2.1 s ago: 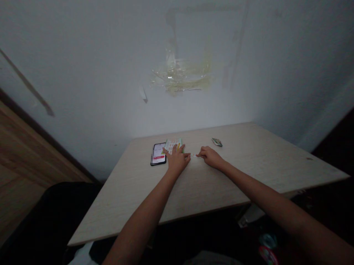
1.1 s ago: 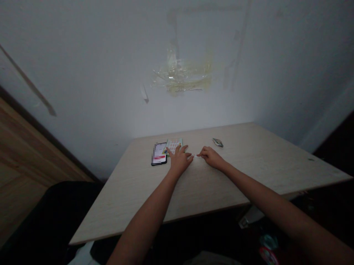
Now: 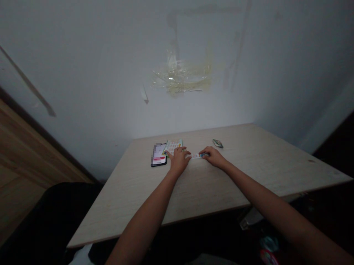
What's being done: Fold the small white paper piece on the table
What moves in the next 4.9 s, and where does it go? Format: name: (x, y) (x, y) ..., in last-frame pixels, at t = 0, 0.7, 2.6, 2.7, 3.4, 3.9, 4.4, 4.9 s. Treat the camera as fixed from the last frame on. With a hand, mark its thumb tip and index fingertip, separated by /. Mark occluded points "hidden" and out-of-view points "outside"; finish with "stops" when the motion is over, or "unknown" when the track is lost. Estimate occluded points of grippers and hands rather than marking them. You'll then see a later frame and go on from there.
right hand: (203, 157)/(199, 155) (200, 156)/(197, 153) (198, 155)/(199, 156) (198, 155)/(199, 157) (198, 154)/(200, 157) (199, 153)/(199, 156) (205, 150)/(203, 148) (215, 149)/(218, 140)

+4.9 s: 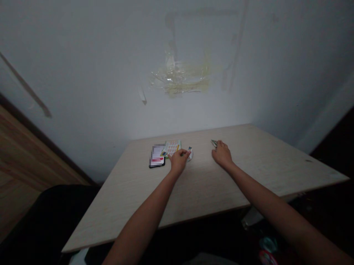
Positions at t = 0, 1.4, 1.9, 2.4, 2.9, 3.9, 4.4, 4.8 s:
bundle of folded paper pieces: (215, 144) (200, 154) (202, 150) (200, 152) (198, 153) (197, 155) stops
right hand: (214, 150)/(217, 141) (202, 151)/(202, 154) (206, 147)/(205, 151) (202, 150)/(203, 153) (201, 151)/(203, 152) (197, 156)/(198, 148) stops

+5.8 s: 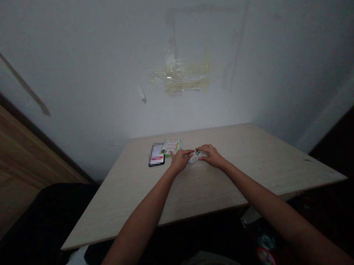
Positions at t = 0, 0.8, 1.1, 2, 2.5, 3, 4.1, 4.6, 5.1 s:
bundle of folded paper pieces: (196, 155) (196, 155) (195, 156) (196, 156) (195, 156) (196, 155) (212, 144) (218, 143) (217, 141)
left hand: (191, 154)/(194, 151) (191, 160)/(191, 153) (191, 159)/(192, 154) (191, 159)/(192, 153) (191, 159)/(192, 154) (191, 158)/(192, 153) (187, 156)/(188, 152) (184, 155)/(180, 150) (183, 155)/(180, 150)
right hand: (198, 159)/(196, 149) (199, 159)/(197, 151) (199, 159)/(197, 153) (200, 158)/(198, 153) (200, 157)/(198, 152) (199, 156)/(198, 152) (214, 145)/(212, 147) (220, 144)/(217, 146) (217, 145)/(214, 146)

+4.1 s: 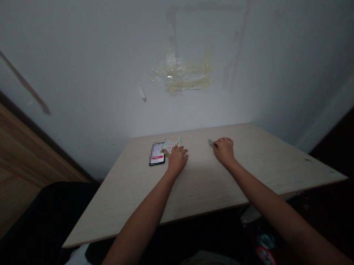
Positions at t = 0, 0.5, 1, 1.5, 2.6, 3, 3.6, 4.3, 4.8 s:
single colorful printed paper sheet: hidden hidden hidden hidden (188, 148) (191, 151) (195, 153) stops
left hand: (187, 155)/(188, 152) (185, 154)/(180, 150) (183, 154)/(181, 149) (185, 154)/(181, 150) (194, 155)/(195, 155) (188, 151)/(187, 149) (186, 153)/(183, 150) (195, 162)/(193, 156) (194, 161)/(194, 159)
right hand: (214, 144)/(213, 146) (221, 144)/(218, 145) (217, 145)/(215, 145) (211, 147)/(210, 148) (201, 155)/(194, 150) (200, 156)/(197, 154) (200, 157)/(198, 155) (200, 163)/(198, 154) (200, 159)/(199, 157)

